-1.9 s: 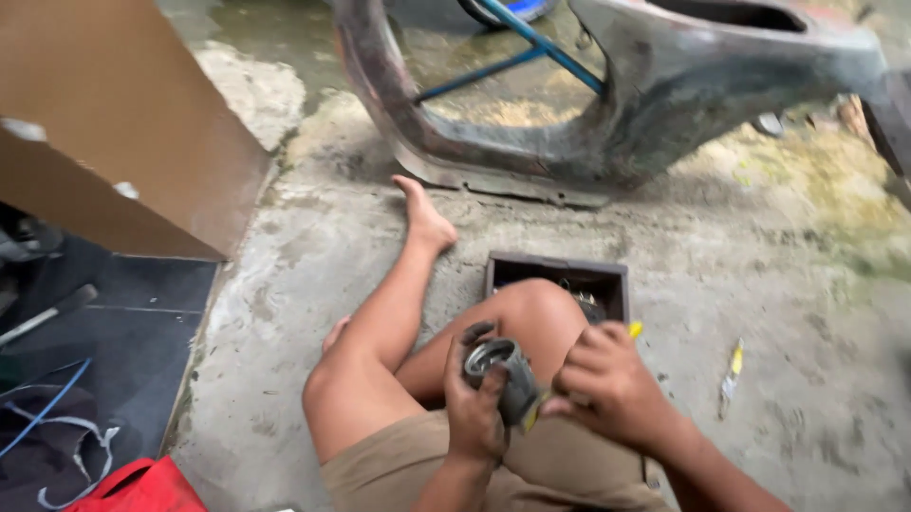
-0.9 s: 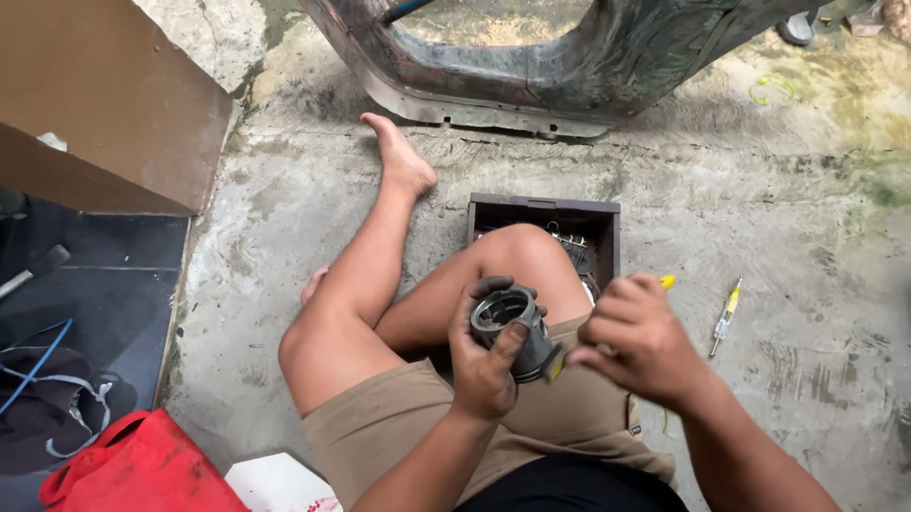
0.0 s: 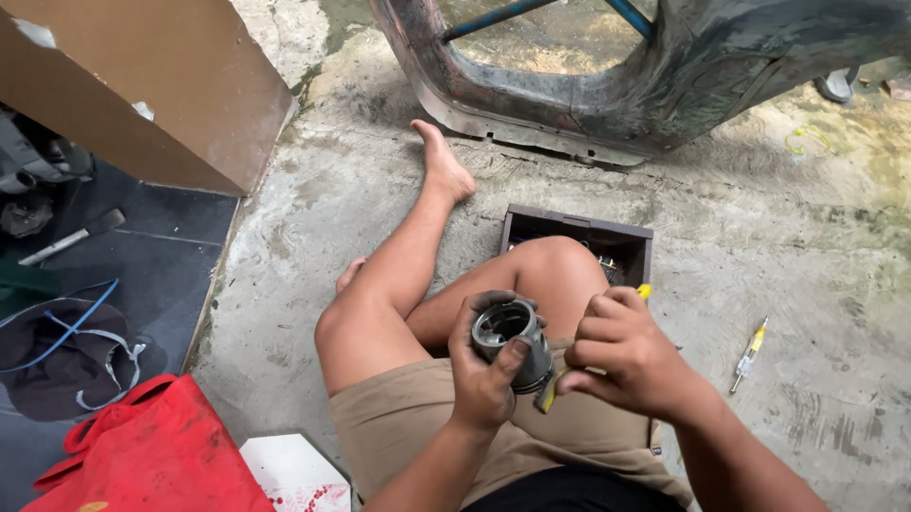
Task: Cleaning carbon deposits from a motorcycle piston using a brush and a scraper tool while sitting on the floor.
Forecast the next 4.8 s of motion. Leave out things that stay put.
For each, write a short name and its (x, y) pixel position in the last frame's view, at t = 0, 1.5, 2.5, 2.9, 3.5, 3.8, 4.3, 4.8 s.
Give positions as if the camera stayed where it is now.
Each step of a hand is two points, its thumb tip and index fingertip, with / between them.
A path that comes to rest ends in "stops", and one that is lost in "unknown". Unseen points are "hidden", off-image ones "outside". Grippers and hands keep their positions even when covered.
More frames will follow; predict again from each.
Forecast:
grey metal piston: (512, 344) (514, 343) (477, 337) (461, 334) (475, 342) (489, 347) (497, 357) (499, 352)
yellow-handled wire brush: (595, 348) (623, 338) (590, 314) (560, 328) (575, 340) (599, 328) (609, 339) (606, 336)
left hand: (526, 343)/(511, 299) (528, 348)/(491, 289) (504, 356)/(438, 290) (475, 341)/(416, 285) (469, 343)/(440, 283) (485, 351)/(453, 290) (521, 373)/(459, 293) (522, 365)/(471, 286)
right hand: (554, 381)/(582, 364) (561, 375)/(594, 361) (547, 361)/(568, 348) (515, 366)/(535, 349) (532, 371)/(558, 353) (544, 366)/(568, 351) (556, 377)/(585, 362) (552, 373)/(581, 359)

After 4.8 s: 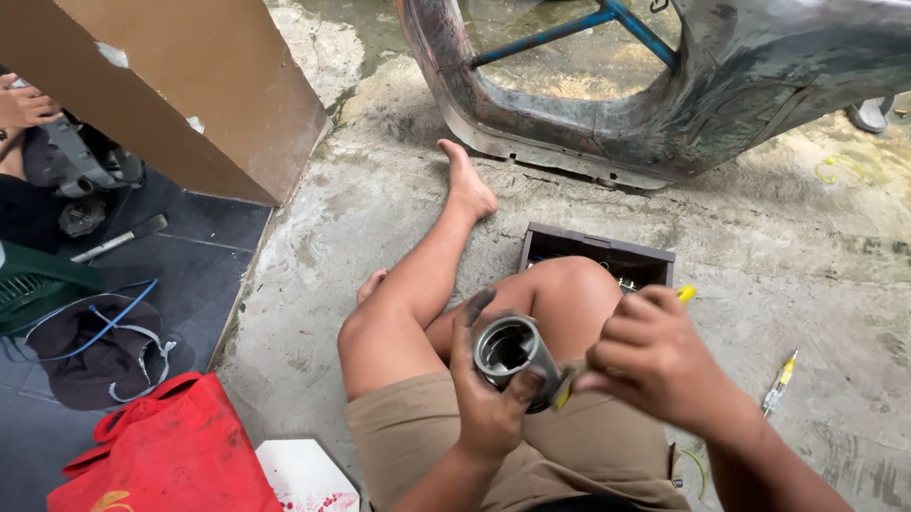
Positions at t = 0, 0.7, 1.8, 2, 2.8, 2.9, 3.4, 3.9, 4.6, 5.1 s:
grey metal piston: (515, 360) (489, 357) (476, 361) (480, 366) (496, 368) (500, 370) (492, 362) (493, 365) (484, 377) (470, 392)
yellow-handled wire brush: (622, 347) (581, 358) (577, 355) (597, 342) (593, 355) (588, 366) (580, 362) (574, 354) (578, 329) (559, 326)
left hand: (538, 371)/(489, 296) (512, 361)/(469, 303) (486, 363)/(448, 304) (494, 365)/(457, 311) (508, 374)/(487, 314) (507, 374)/(485, 314) (487, 369)/(475, 306) (479, 354)/(491, 322) (479, 371)/(481, 337) (469, 378)/(467, 349)
right hand: (568, 383)/(597, 370) (537, 397)/(565, 377) (530, 393)/(556, 371) (540, 390)/(566, 370) (546, 406)/(575, 383) (545, 412)/(577, 387) (536, 402)/(569, 378) (524, 394)/(554, 372) (525, 382)/(549, 363) (509, 377)/(535, 363)

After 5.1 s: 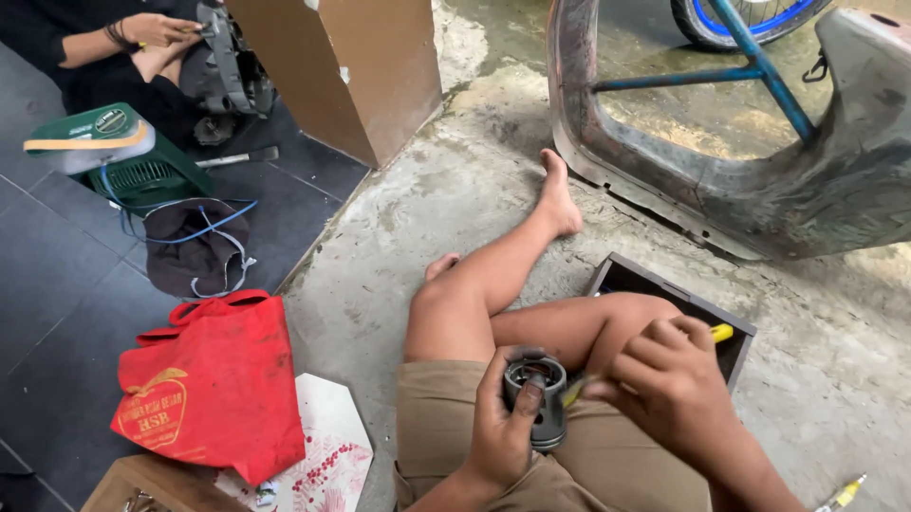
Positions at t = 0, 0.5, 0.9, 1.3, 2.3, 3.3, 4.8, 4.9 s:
grey metal piston: (537, 400) (541, 402) (547, 404) (581, 423) (577, 410) (569, 427) (373, 435) (375, 438)
yellow-handled wire brush: (645, 366) (655, 369) (621, 416) (691, 411) (674, 406) (662, 432) (419, 387) (418, 379)
left hand: (542, 386)/(543, 358) (549, 391)/(550, 361) (545, 391)/(554, 365) (583, 406)/(594, 387) (582, 401)/(585, 366) (569, 413)/(575, 381) (354, 433)/(366, 393) (356, 438)/(368, 396)
right hand: (577, 399)/(609, 394) (583, 399)/(612, 394) (572, 432)/(597, 413) (609, 431)/(648, 428) (613, 422)/(646, 421) (589, 452)/(629, 449) (379, 446)/(411, 412) (379, 442)/(408, 406)

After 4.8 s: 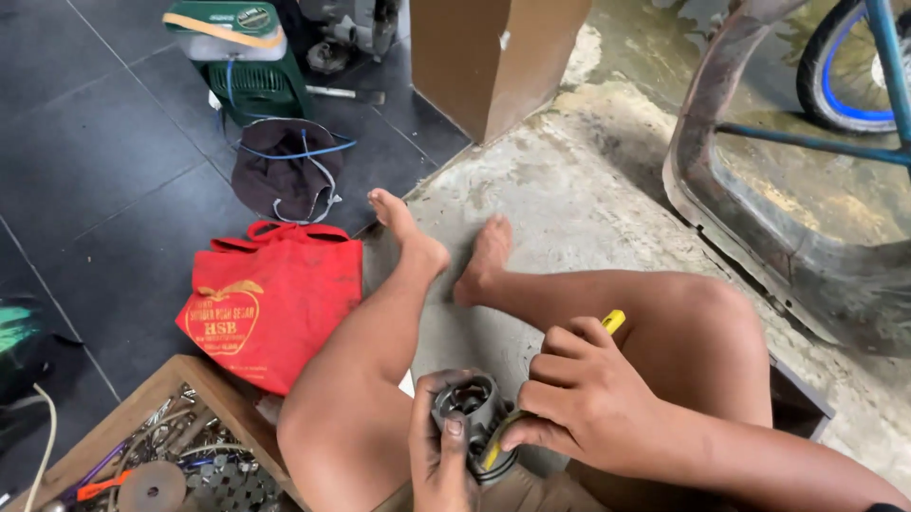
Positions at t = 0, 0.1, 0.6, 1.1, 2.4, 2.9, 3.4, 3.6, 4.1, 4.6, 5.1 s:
grey metal piston: (474, 424) (475, 428) (462, 399) (468, 400) (432, 401) (440, 391) (441, 395) (441, 391) (438, 384) (437, 392) (428, 395)
yellow-handled wire brush: (552, 390) (552, 381) (560, 338) (532, 349) (498, 338) (496, 364) (498, 339) (494, 331) (492, 325) (493, 337) (484, 361)
left hand: (459, 417)/(467, 378) (460, 422)/(468, 382) (449, 396)/(449, 354) (431, 391)/(454, 353) (406, 395)/(420, 361) (419, 393)/(435, 362) (409, 391)/(429, 360) (413, 388)/(429, 358) (410, 383)/(427, 354) (406, 388)/(424, 356) (399, 393)/(419, 360)
right hand: (499, 440)/(537, 413) (499, 435)/(535, 406) (493, 385)/(528, 366) (476, 409)/(508, 380) (450, 397)/(481, 372) (461, 426)/(485, 391) (453, 396)/(484, 364) (450, 388)/(480, 359) (445, 374)/(477, 349) (443, 384)/(478, 356) (438, 410)/(470, 379)

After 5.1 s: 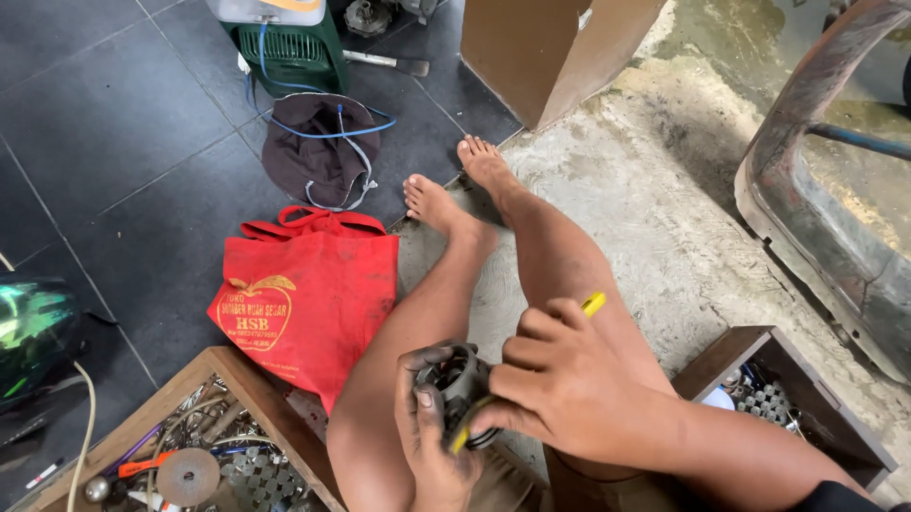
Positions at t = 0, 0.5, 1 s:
yellow-handled wire brush: (525, 373) (529, 379) (527, 350)

